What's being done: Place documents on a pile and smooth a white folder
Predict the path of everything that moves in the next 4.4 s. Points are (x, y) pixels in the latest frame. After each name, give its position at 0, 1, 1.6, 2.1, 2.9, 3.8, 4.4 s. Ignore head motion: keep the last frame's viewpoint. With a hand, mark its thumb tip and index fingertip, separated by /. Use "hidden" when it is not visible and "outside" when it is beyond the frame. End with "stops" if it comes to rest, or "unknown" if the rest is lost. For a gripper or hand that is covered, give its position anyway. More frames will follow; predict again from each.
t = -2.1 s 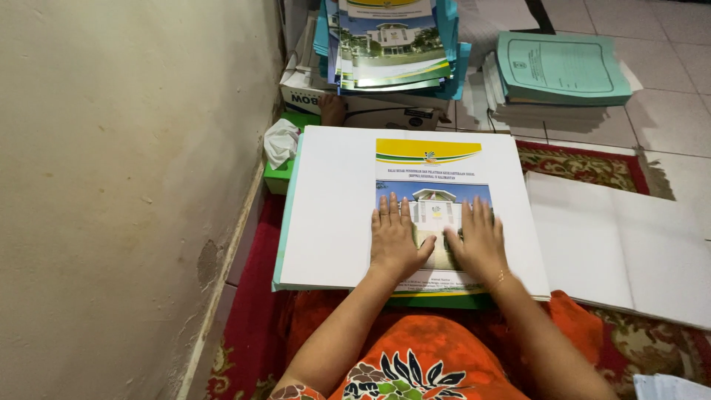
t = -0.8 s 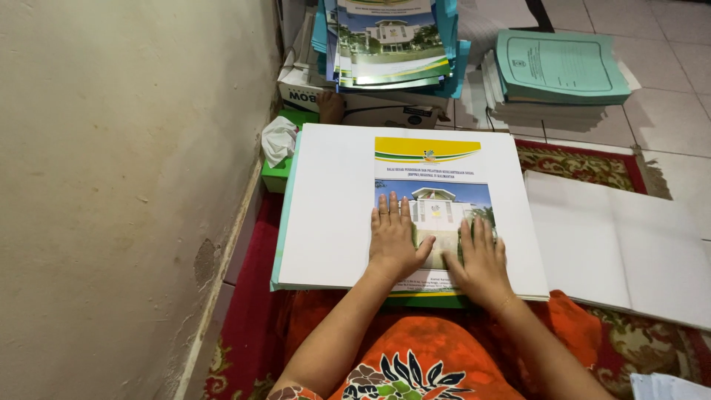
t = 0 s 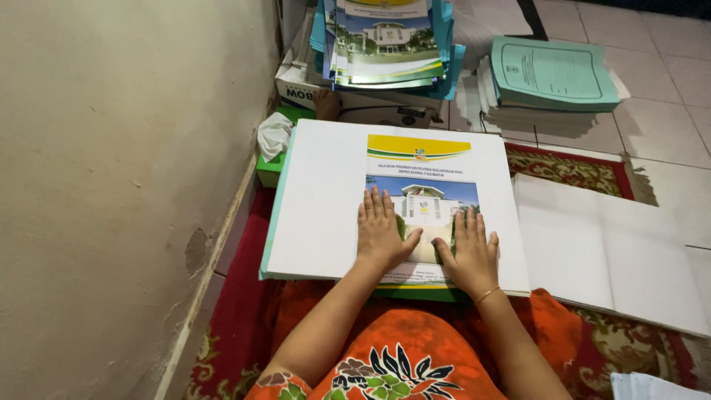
left hand: (423, 232)/(385, 194) (405, 277)/(373, 235) (403, 151)/(371, 131) (402, 268)/(369, 226) (405, 180)/(373, 157) (402, 160)/(369, 140) (414, 261)/(381, 223)

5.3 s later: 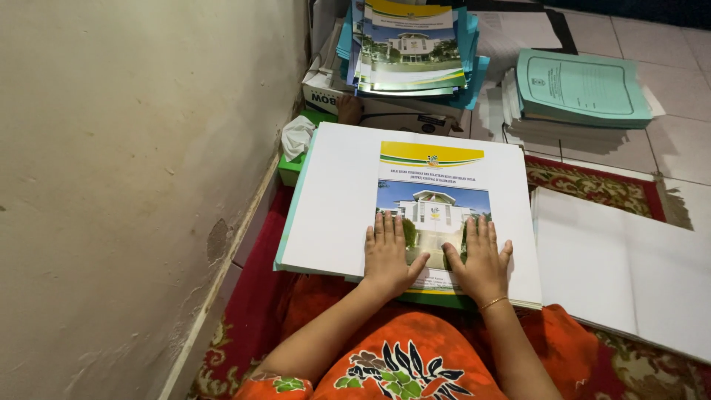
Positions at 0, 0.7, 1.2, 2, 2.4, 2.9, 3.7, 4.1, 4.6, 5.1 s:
printed folder with building photo and yellow-green trim: (432, 222) (432, 222) (432, 222) (432, 222) (432, 222) (432, 236) (415, 179) (412, 114) (408, 73) (408, 73)
left hand: (430, 256)/(398, 220) (428, 277)/(426, 246) (427, 286)/(427, 254) (424, 280)/(399, 237) (405, 278)/(404, 252) (375, 321)/(367, 318) (356, 263)/(359, 265) (363, 164)/(363, 167) (388, 198)/(378, 184) (397, 254)/(386, 224)
right hand: (445, 242)/(468, 219) (428, 268)/(430, 241) (425, 281)/(430, 250) (427, 274)/(457, 245) (462, 286)/(467, 262) (498, 327)/(506, 320) (474, 274)/(483, 247) (471, 170)/(476, 162) (426, 205)/(428, 188) (398, 252)/(409, 226)

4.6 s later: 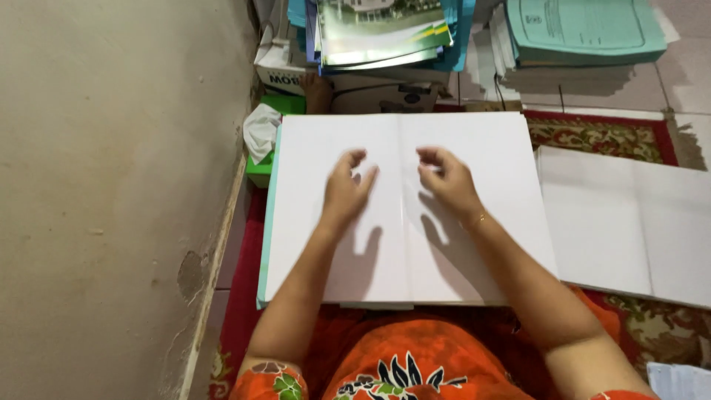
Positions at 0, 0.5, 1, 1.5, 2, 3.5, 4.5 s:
left hand: (377, 168)/(364, 153) (395, 228)/(379, 197) (398, 224)/(381, 196) (399, 226)/(385, 193) (400, 219)/(382, 190) (396, 207)/(383, 181) (398, 211)/(385, 184)
right hand: (419, 169)/(420, 150) (396, 225)/(403, 194) (385, 148)/(396, 125) (394, 214)/(404, 185) (387, 173)/(396, 146) (494, 251)/(508, 220) (453, 253)/(469, 220)

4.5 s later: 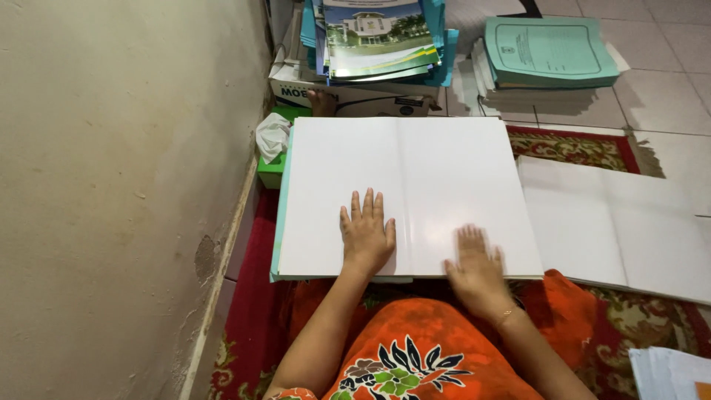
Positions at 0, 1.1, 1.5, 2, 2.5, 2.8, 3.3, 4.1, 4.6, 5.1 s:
right hand: (444, 262)/(459, 231) (401, 270)/(402, 237) (380, 135)/(395, 121) (395, 267)/(398, 231) (369, 155)/(384, 134) (372, 145)/(390, 127) (435, 275)/(440, 239) (438, 247)/(457, 219) (405, 270)/(418, 233) (377, 139)/(393, 122)

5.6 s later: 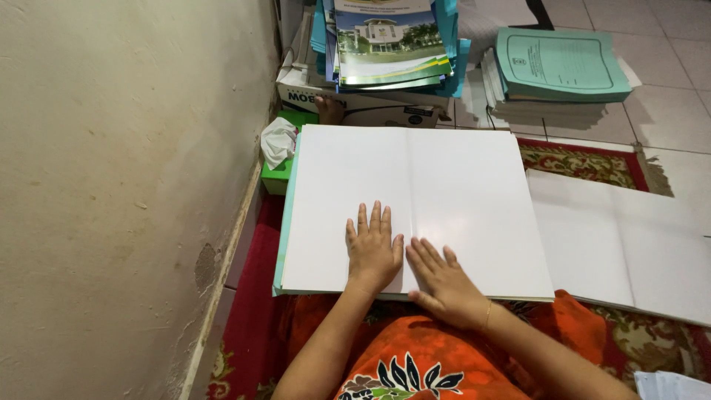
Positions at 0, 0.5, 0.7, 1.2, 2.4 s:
right hand: (403, 296)/(404, 251) (385, 145)/(400, 128) (387, 194)/(403, 168) (394, 214)/(406, 184) (456, 242)/(486, 224)

